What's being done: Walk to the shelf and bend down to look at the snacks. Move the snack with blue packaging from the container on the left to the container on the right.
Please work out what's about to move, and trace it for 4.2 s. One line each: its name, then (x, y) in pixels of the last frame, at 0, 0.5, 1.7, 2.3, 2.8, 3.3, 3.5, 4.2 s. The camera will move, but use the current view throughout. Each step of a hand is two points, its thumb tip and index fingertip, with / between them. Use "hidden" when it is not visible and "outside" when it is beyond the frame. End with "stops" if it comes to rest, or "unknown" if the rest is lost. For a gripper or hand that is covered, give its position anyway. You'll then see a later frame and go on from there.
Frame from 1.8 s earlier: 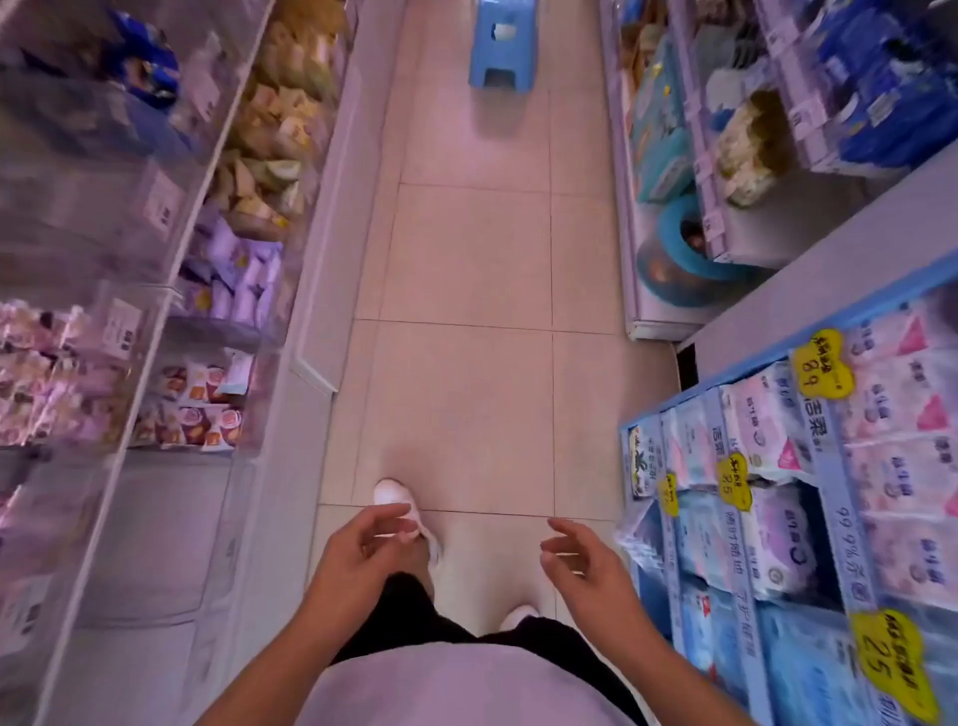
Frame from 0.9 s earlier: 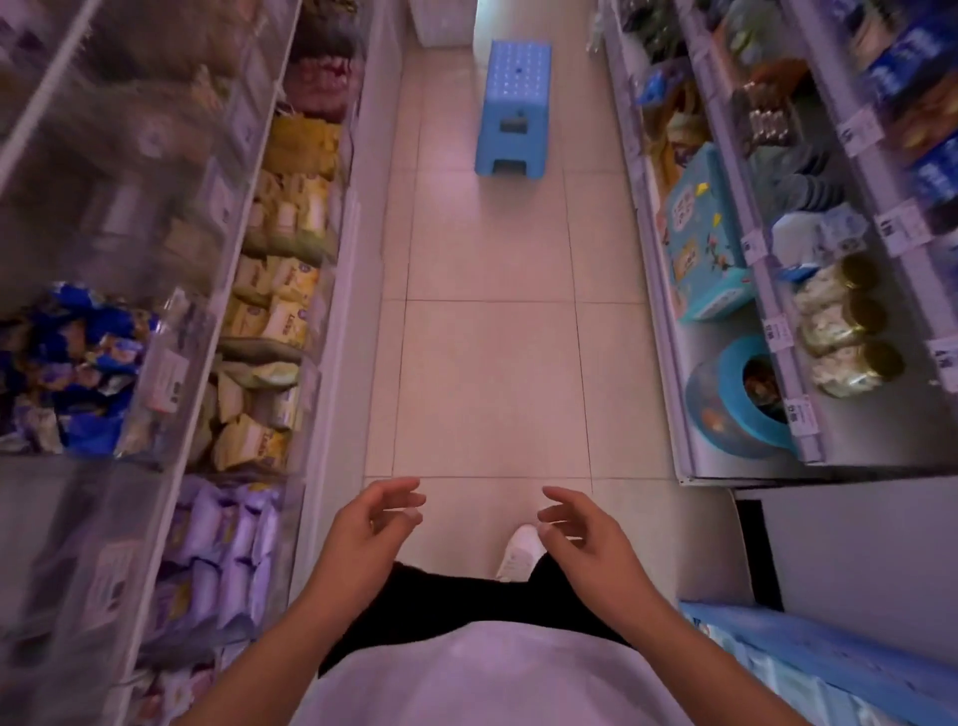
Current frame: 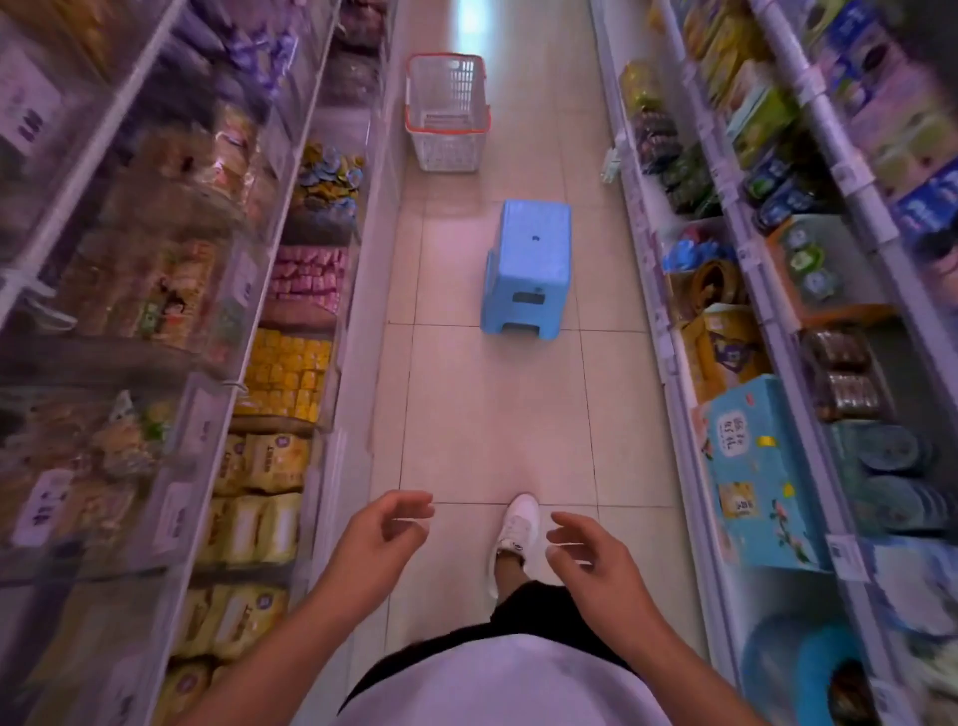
left hand: (420, 531)/(430, 505) (441, 296)/(443, 278) (377, 121)/(373, 95) (340, 123)/(329, 125) (353, 164)/(326, 167) (353, 176)/(327, 176) (360, 178)/(323, 171) (335, 172)/(312, 172)
right hand: (551, 549)/(547, 517) (554, 305)/(548, 286) (439, 89)/(432, 89) (372, 95)/(353, 106) (346, 152)/(332, 157) (340, 169)/(324, 171) (344, 171)/(322, 170) (333, 164)/(319, 170)

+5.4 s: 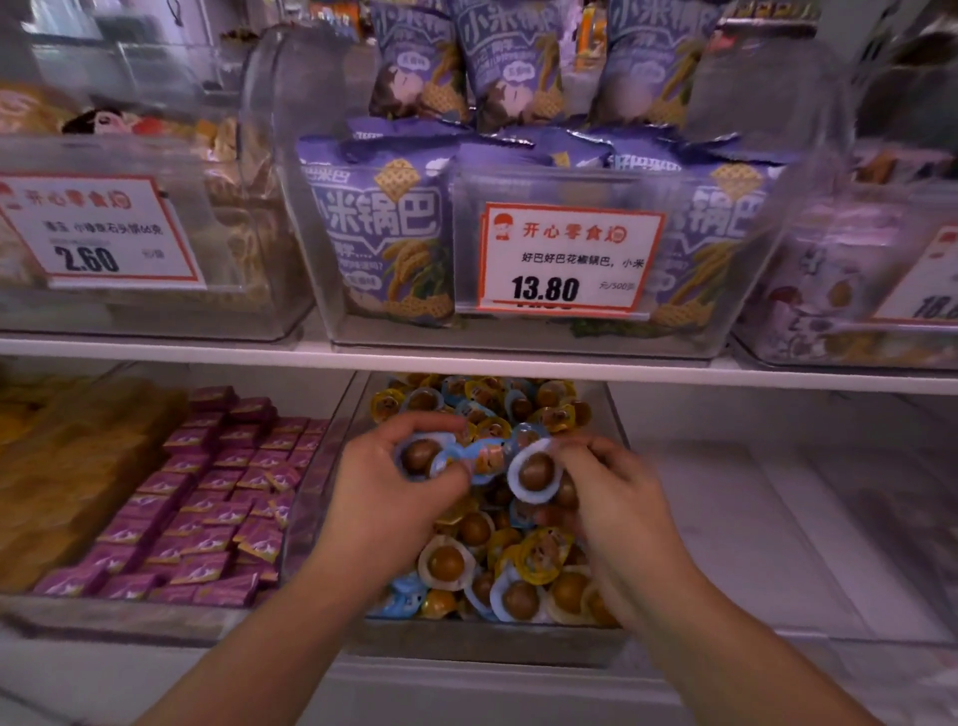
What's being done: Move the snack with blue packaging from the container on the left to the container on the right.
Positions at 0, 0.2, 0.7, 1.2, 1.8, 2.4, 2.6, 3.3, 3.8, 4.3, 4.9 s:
handful of blue-wrapped egg snacks: (482, 461) (522, 485) (699, 486) (675, 525) stops
left hand: (463, 467)/(465, 430) (531, 492)/(529, 447) (736, 547)/(692, 409) (540, 504)/(546, 462) (474, 504)/(463, 481) (496, 507)/(481, 475) (477, 510)/(465, 465) (451, 461)/(457, 440) (465, 473)/(476, 423) (448, 439)/(442, 410) (427, 429)/(424, 407)
right hand: (551, 443)/(536, 451) (547, 438)/(497, 457) (669, 472)/(618, 454) (714, 435)/(697, 437) (525, 514)/(529, 471) (518, 494)/(516, 443) (538, 486)/(539, 441) (488, 472)/(475, 439) (454, 538)/(460, 447) (486, 481)/(475, 469) (481, 449)/(469, 432)

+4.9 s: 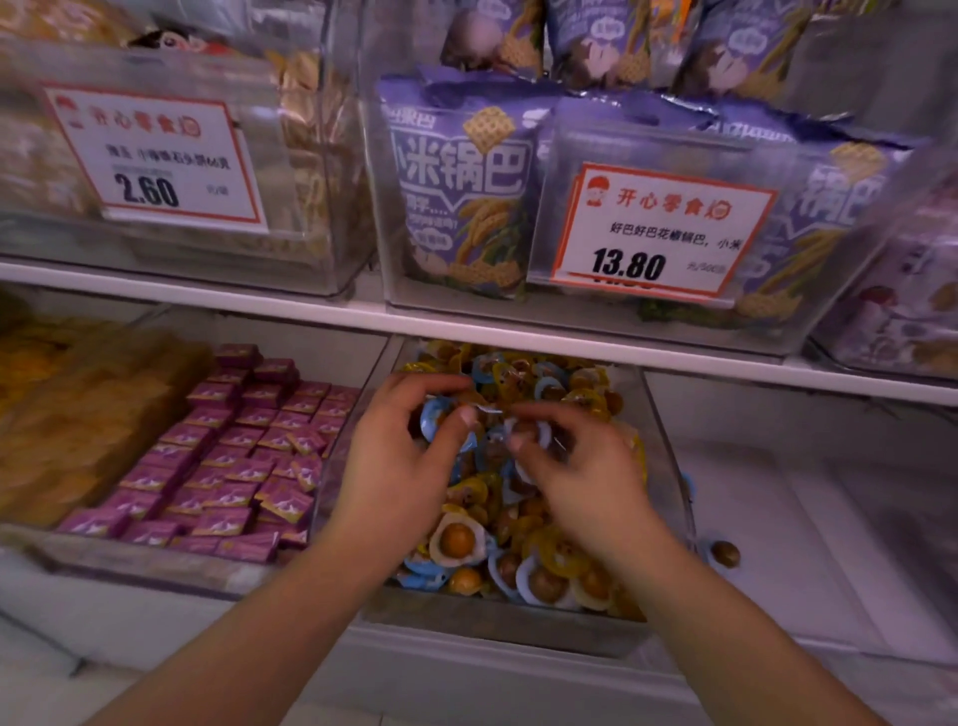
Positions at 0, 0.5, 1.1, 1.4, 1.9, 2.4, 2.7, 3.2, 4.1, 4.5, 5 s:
handful of blue-wrapped egg snacks: (486, 436) (715, 468) (732, 552) hidden hidden hidden hidden hidden hidden hidden hidden
handful of blue-wrapped egg snacks: hidden hidden hidden hidden (495, 448) (482, 443) (493, 427) (585, 469) hidden hidden hidden
left hand: (466, 404)/(464, 381) (649, 488)/(644, 402) (532, 485)/(526, 427) (516, 465)/(521, 439) (467, 434)/(499, 416) (458, 434)/(471, 408) (460, 422)/(472, 394) (567, 475)/(589, 405) (498, 482)/(514, 452) (538, 563)/(514, 534) (522, 553)/(509, 507)
right hand: (516, 430)/(505, 411) (676, 425)/(666, 420) (704, 427)/(679, 406) (561, 483)/(551, 425) (515, 483)/(498, 435) (522, 500)/(495, 422) (512, 447)/(499, 424) (584, 409)/(549, 415) (590, 567)/(582, 525) (569, 553)/(564, 492) (576, 536)/(566, 479)

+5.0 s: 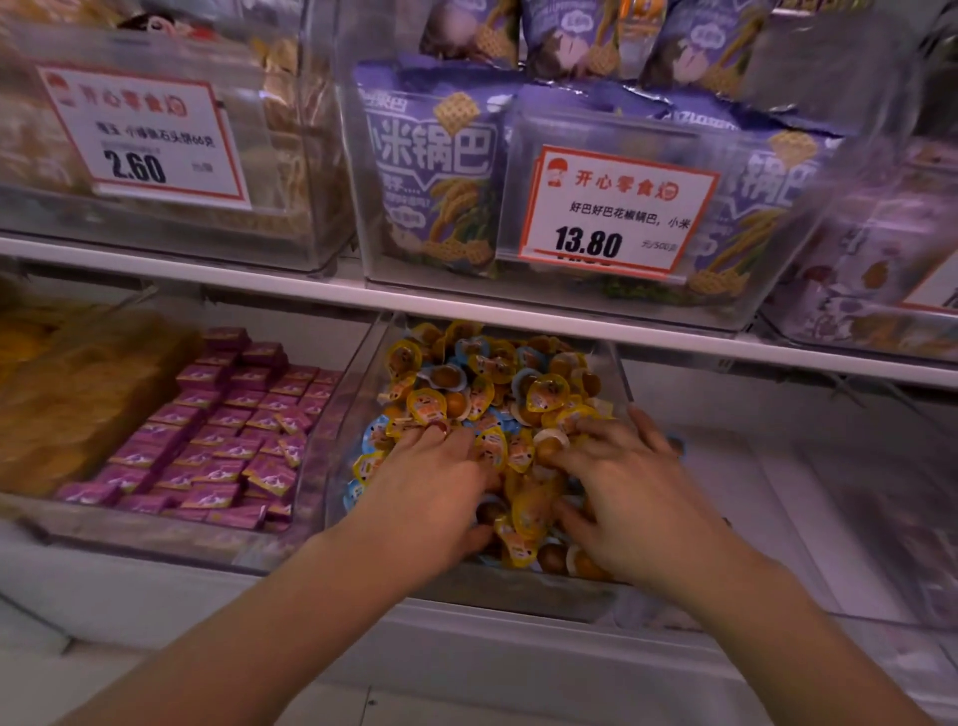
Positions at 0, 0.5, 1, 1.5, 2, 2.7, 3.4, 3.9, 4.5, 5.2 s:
handful of blue-wrapped egg snacks: hidden (495, 411) (443, 456) (533, 443) (721, 421) hidden hidden hidden hidden hidden
handful of blue-wrapped egg snacks: hidden hidden hidden hidden hidden hidden hidden (413, 453) (407, 434) (550, 439)
left hand: (499, 524)/(487, 481) (498, 413)/(479, 419) (471, 406)/(494, 421) (550, 444)/(553, 394) (558, 475)/(558, 430) (409, 434)/(422, 408) (440, 452)/(464, 425) (416, 412)/(446, 404) (426, 425)/(430, 397) (572, 443)/(565, 370)
right hand: (550, 506)/(542, 455) (544, 525)/(541, 466) (544, 454)/(551, 444) (533, 404)/(474, 401) (693, 412)/(690, 397) (506, 394)/(507, 363) (527, 413)/(522, 396) (427, 447)/(411, 419) (493, 397)/(483, 369) (549, 416)/(506, 404)

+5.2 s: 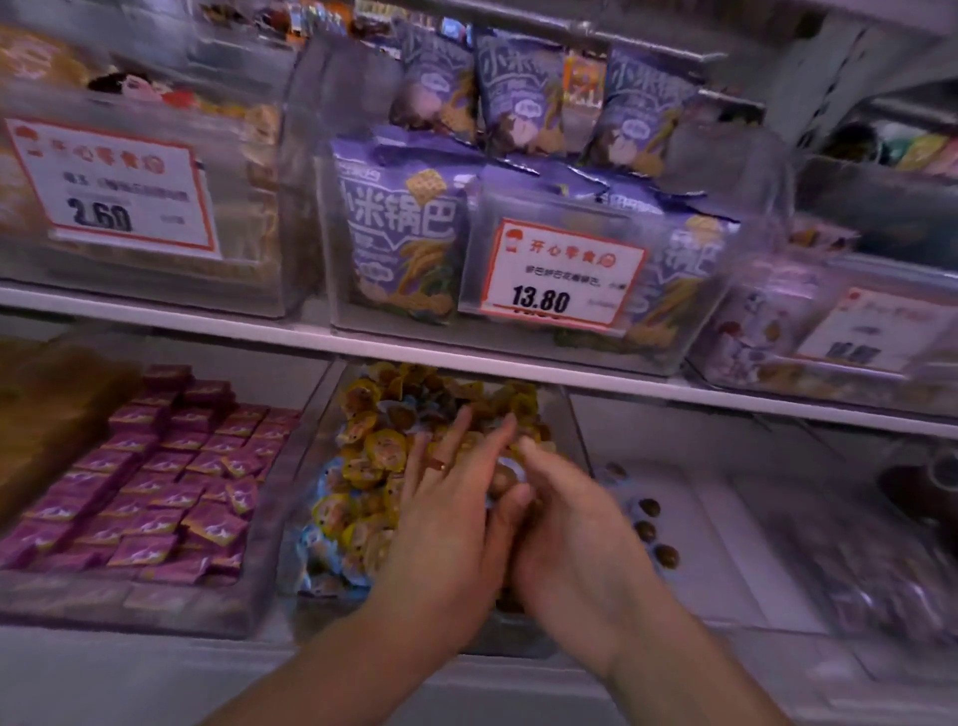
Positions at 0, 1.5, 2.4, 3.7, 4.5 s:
handful of blue-wrapped egg snacks: hidden hidden (399, 529) (424, 488) (631, 507)
left hand: (529, 481)/(521, 411) (355, 567)/(358, 554) (382, 594)/(422, 538) (392, 454)/(402, 445) (464, 494)/(482, 495)
right hand: (507, 456)/(465, 444) (455, 498)/(433, 481) (434, 511)/(430, 488) (447, 479)/(438, 490) (649, 469)/(639, 450)

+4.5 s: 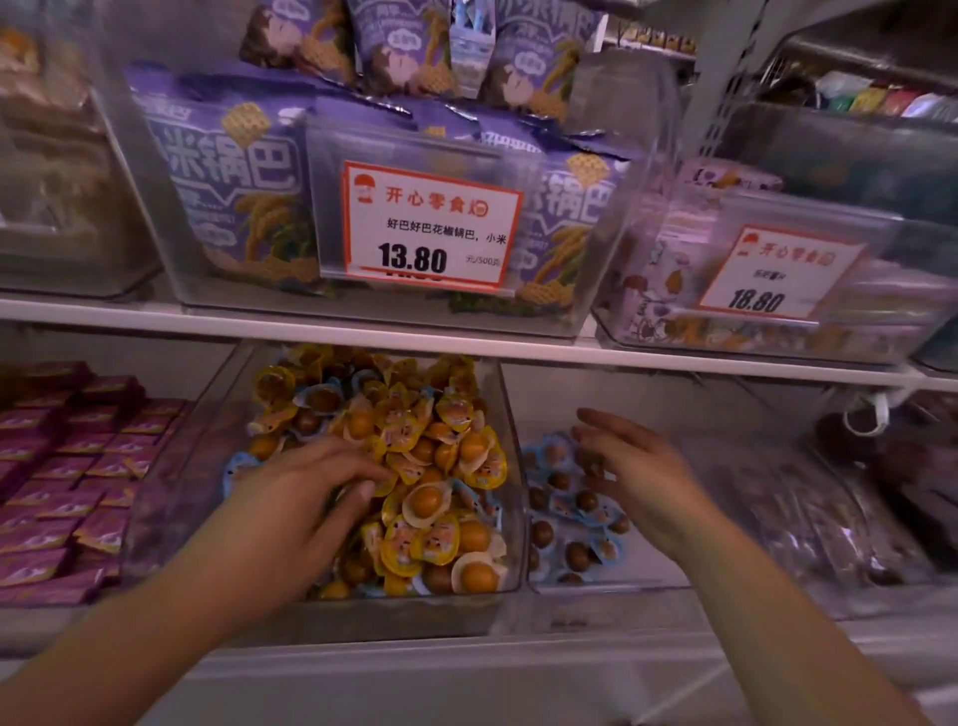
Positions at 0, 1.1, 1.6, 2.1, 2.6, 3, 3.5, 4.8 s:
handful of blue-wrapped egg snacks: hidden (279, 530) (346, 453) (419, 475) (575, 484) hidden hidden hidden
handful of blue-wrapped egg snacks: hidden hidden hidden (250, 488) (250, 488) (250, 488) (222, 536) (311, 443)
left hand: (375, 479)/(398, 478) (231, 608)/(266, 534) (264, 475)/(265, 476) (381, 441)/(392, 405) (392, 550)/(400, 521) (193, 426)/(239, 411) (209, 634)/(237, 548) (208, 404)/(247, 403)
right hand: (582, 436)/(573, 418) (278, 554)/(260, 489) (368, 447)/(356, 432) (394, 425)/(370, 418) (584, 430)/(577, 436) (428, 428)/(404, 417) (214, 557)/(221, 465) (339, 425)/(321, 418)

